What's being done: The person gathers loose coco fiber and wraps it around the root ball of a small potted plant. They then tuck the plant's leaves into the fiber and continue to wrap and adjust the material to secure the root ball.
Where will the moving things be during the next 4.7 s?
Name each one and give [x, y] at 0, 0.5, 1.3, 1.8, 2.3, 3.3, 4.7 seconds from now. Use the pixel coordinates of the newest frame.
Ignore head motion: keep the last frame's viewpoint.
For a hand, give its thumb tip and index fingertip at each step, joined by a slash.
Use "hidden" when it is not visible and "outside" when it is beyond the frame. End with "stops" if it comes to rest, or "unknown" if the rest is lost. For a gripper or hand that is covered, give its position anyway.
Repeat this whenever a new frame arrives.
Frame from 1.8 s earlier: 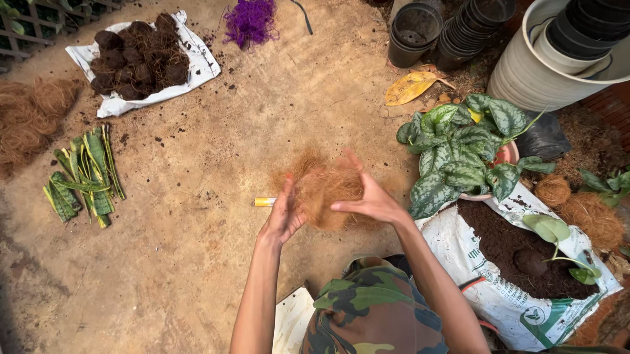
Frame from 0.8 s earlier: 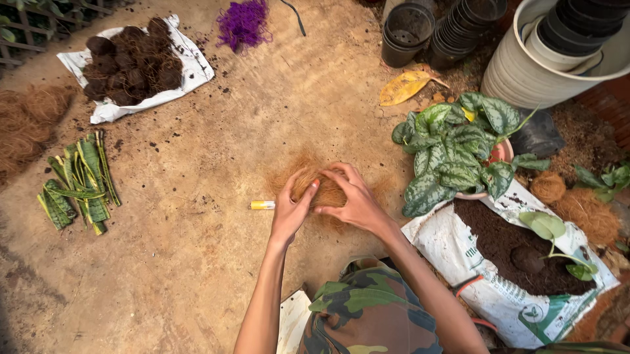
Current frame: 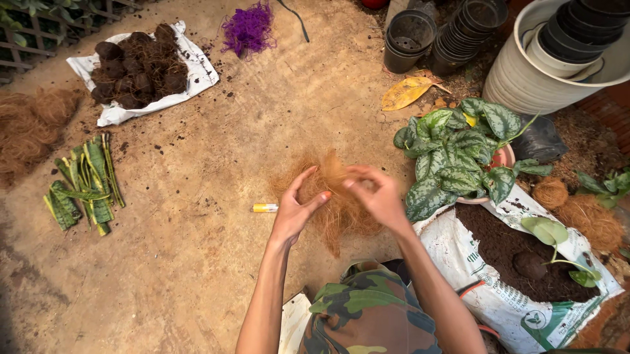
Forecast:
bunch of brown coco fiber: [331, 194] [337, 193] [344, 186] [346, 196] [317, 175] [369, 190] [365, 193]
left hand: [328, 197]/[316, 169] [332, 189]/[325, 172] [326, 187]/[322, 171] [338, 187]/[330, 173] [303, 173]/[292, 159] [376, 224]/[357, 170] [371, 215]/[364, 164]
right hand: [347, 184]/[348, 169] [349, 188]/[349, 168] [369, 176]/[369, 159] [357, 198]/[366, 167] [392, 174]/[398, 155] [361, 182]/[397, 162] [367, 202]/[368, 169]

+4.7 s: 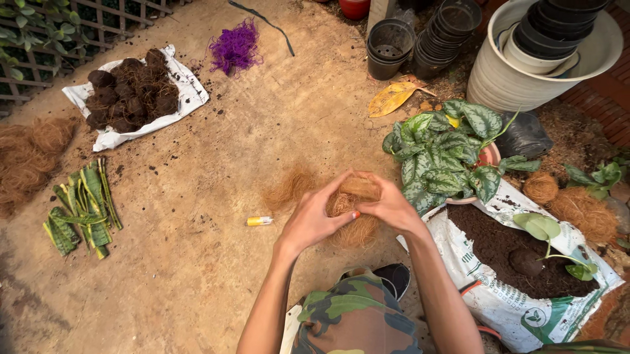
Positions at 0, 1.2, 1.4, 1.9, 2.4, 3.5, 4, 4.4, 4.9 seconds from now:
bunch of brown coco fiber: [352, 199] [277, 172] [329, 190] [344, 195] [357, 185] [337, 192] [310, 179] [335, 210] [344, 203]
left hand: [358, 219]/[349, 170] [262, 179]/[234, 177] [312, 177]/[301, 163] [351, 197]/[334, 168] [347, 203]/[331, 171] [336, 203]/[299, 176] [302, 185]/[288, 174] [326, 219]/[327, 203] [328, 228]/[339, 207]
right hand: [356, 207]/[355, 174] [496, 165]/[506, 156] [400, 194]/[390, 184] [355, 191]/[362, 155] [364, 186]/[379, 157] [342, 197]/[354, 163] [357, 193]/[375, 174] [366, 200]/[362, 175] [378, 184]/[380, 156]

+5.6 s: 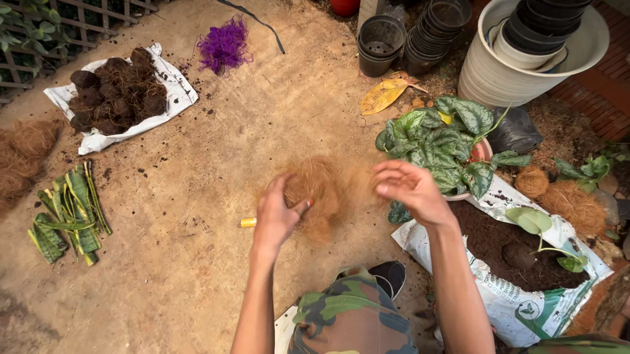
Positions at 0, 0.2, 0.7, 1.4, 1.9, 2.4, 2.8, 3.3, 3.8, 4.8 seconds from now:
bunch of brown coco fiber: [317, 191] [317, 186] [324, 170] [350, 197] [371, 181] [376, 196] [376, 181] [399, 192] [523, 196] [629, 260]
left hand: [314, 199]/[297, 170] [313, 186]/[293, 167] [319, 190]/[302, 168] [344, 194]/[332, 164] [349, 197]/[341, 179] [358, 199]/[358, 166] [379, 208]/[365, 190] [392, 206]/[390, 185] [524, 194]/[515, 159] [620, 273]/[623, 229]
right hand: [380, 192]/[374, 173] [359, 210]/[354, 194] [336, 219]/[324, 202] [353, 211]/[353, 175] [373, 193]/[395, 162] [368, 208]/[375, 159] [391, 176]/[397, 161] [400, 196]/[395, 163] [517, 208]/[530, 165] outside

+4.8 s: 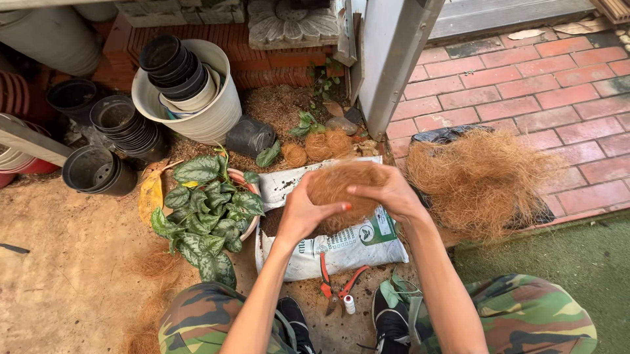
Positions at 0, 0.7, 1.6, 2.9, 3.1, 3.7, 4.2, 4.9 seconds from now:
bunch of brown coco fiber: [345, 193] [328, 171] [336, 194] [335, 185] [345, 193] [356, 189] [332, 189] [321, 170]
left hand: [346, 207]/[328, 175] [334, 186]/[324, 173] [327, 190]/[321, 186] [346, 217]/[311, 161] [350, 229]/[323, 170] [330, 245]/[293, 172] [350, 223]/[311, 162] [334, 207]/[286, 161]
right hand: [351, 193]/[346, 170] [335, 186]/[339, 160] [337, 196]/[343, 161] [348, 192]/[357, 149] [386, 163]/[369, 137] [375, 162]/[371, 154] [350, 176]/[336, 157] [323, 207]/[324, 190]

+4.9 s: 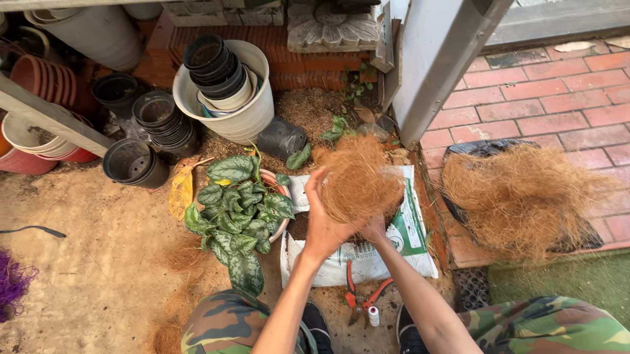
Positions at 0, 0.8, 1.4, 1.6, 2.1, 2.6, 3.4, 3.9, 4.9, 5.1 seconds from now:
bunch of brown coco fiber: [358, 180] [359, 183] [350, 190] [347, 188] [364, 221] [372, 196] [357, 199] [368, 209] [416, 227] [419, 229]
small plant with round soil root ball: hidden [437, 177] [383, 177] [378, 178] [367, 199] [356, 182] [362, 188] [377, 193] [407, 208] [408, 209]
left hand: [370, 219]/[323, 168] [371, 217]/[324, 166] [331, 209]/[332, 165] [342, 204]/[337, 169] [345, 216]/[337, 174] [341, 205]/[329, 182] [366, 219]/[348, 205] [364, 213]/[357, 196] [390, 238]/[390, 227] [395, 244]/[393, 233]
right hand: [348, 214]/[350, 197] [455, 185]/[431, 155] [370, 201]/[375, 161] [366, 206]/[373, 160] [355, 234]/[346, 177] [363, 251]/[354, 197] [352, 234]/[371, 158] [371, 229]/[392, 181] [413, 255]/[399, 198] [421, 256]/[404, 196]

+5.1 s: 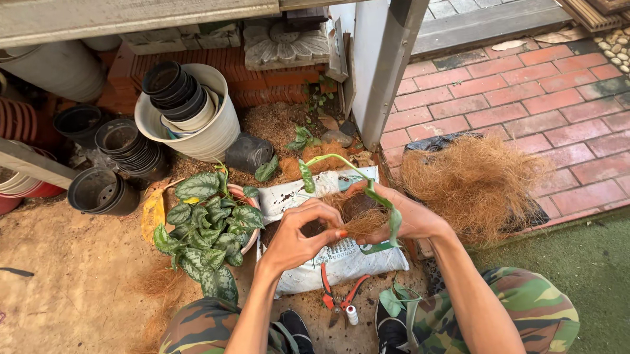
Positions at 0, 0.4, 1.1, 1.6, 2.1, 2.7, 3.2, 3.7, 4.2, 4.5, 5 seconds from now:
bunch of brown coco fiber: [363, 219] [364, 230] [359, 210] [336, 214] [328, 209] [330, 224] [330, 218] [326, 227] [334, 221] [327, 216] [344, 215]
small plant with round soil root ball: [359, 205] [360, 215] [361, 201] [338, 210] [325, 206] [331, 216] [329, 218] [318, 214] [334, 212] [334, 210] [351, 199]
left hand: [342, 236]/[339, 226] [343, 247]/[339, 239] [366, 259]/[339, 179] [361, 237]/[345, 189] [343, 223]/[329, 198] [346, 226]/[330, 210] [342, 223]/[333, 187] [311, 200]/[316, 198] [336, 211]/[332, 208] [341, 210]/[329, 208] [305, 199]/[304, 184]
right hand: [370, 245]/[350, 191] [377, 257]/[346, 210] [361, 247]/[357, 174] [350, 252]/[344, 193] [336, 256]/[335, 172] [335, 230]/[324, 194] [333, 258]/[349, 169] [337, 258]/[357, 166] [321, 221]/[332, 189] [321, 241]/[327, 193] [340, 241]/[333, 199]

